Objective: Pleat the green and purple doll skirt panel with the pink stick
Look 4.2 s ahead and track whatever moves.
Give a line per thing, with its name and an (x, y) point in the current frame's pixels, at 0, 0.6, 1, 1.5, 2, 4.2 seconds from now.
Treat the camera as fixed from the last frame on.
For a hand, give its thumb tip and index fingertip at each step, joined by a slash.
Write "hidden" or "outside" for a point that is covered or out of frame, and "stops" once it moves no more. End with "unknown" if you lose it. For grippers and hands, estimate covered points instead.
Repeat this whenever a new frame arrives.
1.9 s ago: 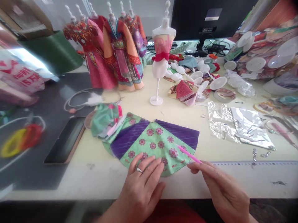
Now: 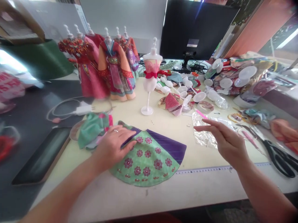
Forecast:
pink stick: (203, 116) (201, 112) (204, 113) (202, 120) (200, 122) hidden
left hand: (134, 141)/(136, 134) (129, 138)/(132, 133) (129, 141)/(132, 135) (129, 142)/(132, 136) (129, 142)/(132, 136) (154, 193)/(156, 193)
right hand: (209, 128)/(202, 121) (209, 119)/(203, 113) (207, 120)/(202, 115) (211, 118)/(206, 121) (206, 120)/(203, 123) unknown

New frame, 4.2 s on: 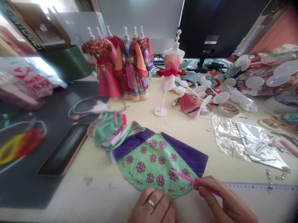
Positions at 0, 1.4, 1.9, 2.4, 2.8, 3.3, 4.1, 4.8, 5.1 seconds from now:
pink stick: hidden (176, 171) (208, 175) (241, 125) (233, 129) (231, 129) (235, 129) (225, 208) (216, 180)
left hand: (173, 206)/(174, 205) (164, 180)/(166, 172) (166, 183)/(164, 159) (169, 181)/(169, 160) (169, 180)/(168, 160) (168, 179)/(169, 161) (165, 178)/(168, 161) (173, 218)/(176, 211) (173, 212)/(176, 206)

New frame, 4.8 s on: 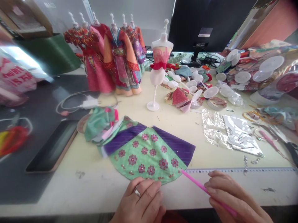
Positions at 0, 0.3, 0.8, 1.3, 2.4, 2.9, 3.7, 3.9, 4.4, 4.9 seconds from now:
pink stick: (204, 189) (200, 167) (196, 166) (200, 167) (185, 183) (185, 184) (206, 178) (221, 165) (221, 128) (229, 123)
left hand: (159, 201)/(163, 195) (160, 196)/(164, 191) (160, 196)/(164, 191) (160, 197)/(164, 191) (160, 198)/(163, 194) (161, 196)/(164, 188) (161, 196)/(166, 185) (160, 196)/(165, 186) unknown
right hand: (214, 195)/(208, 193) (205, 175)/(201, 171) (201, 172)/(196, 169) (206, 172)/(203, 170) (192, 185)/(188, 184) (195, 187)/(190, 186) (211, 184)/(210, 179) (225, 168)/(228, 164) (223, 128)/(223, 128) (223, 136)/(216, 130)

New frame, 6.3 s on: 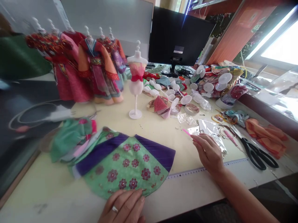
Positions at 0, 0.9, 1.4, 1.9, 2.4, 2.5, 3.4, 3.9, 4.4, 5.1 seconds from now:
pink stick: (190, 135) (193, 136) (189, 149) (173, 142) (170, 123) (169, 123) (147, 141) (145, 141) stops
green and purple doll skirt panel: (129, 164) (129, 164) (129, 164) (129, 164) (138, 158) (137, 158) stops
right hand: (196, 142)/(191, 136) (197, 141)/(193, 137) (201, 157)/(196, 151) (186, 147)/(179, 143) (182, 125)/(175, 123) (181, 124)/(174, 123) (155, 142)/(150, 142) (153, 143)/(148, 143) (153, 144)/(147, 144) (153, 145)/(147, 145)

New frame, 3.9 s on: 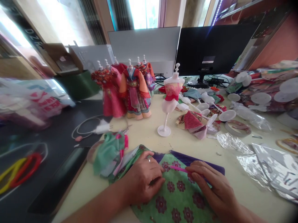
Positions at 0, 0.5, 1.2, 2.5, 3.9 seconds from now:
pink stick: (183, 170) (182, 171) (181, 171) (191, 155) (233, 143)
left hand: (163, 178)/(161, 182) (165, 181)/(162, 183) (167, 183)/(163, 184) (167, 185)/(168, 180) (165, 178)/(172, 172)
right hand: (194, 174)/(187, 173) (194, 176)/(186, 174) (193, 177)/(185, 175) (205, 159)/(197, 157) (240, 136)/(237, 142)

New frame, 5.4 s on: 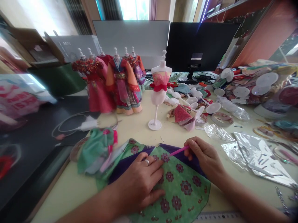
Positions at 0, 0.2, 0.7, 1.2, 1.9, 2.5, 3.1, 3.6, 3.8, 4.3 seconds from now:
left hand: (165, 191)/(166, 172) (168, 195)/(167, 172) (169, 197)/(168, 170) (169, 199)/(167, 171) (169, 197)/(168, 169) stops
right hand: (188, 140)/(186, 149) (188, 140)/(186, 149) (187, 141)/(184, 149) (187, 144)/(184, 150) (188, 147)/(185, 152) stops

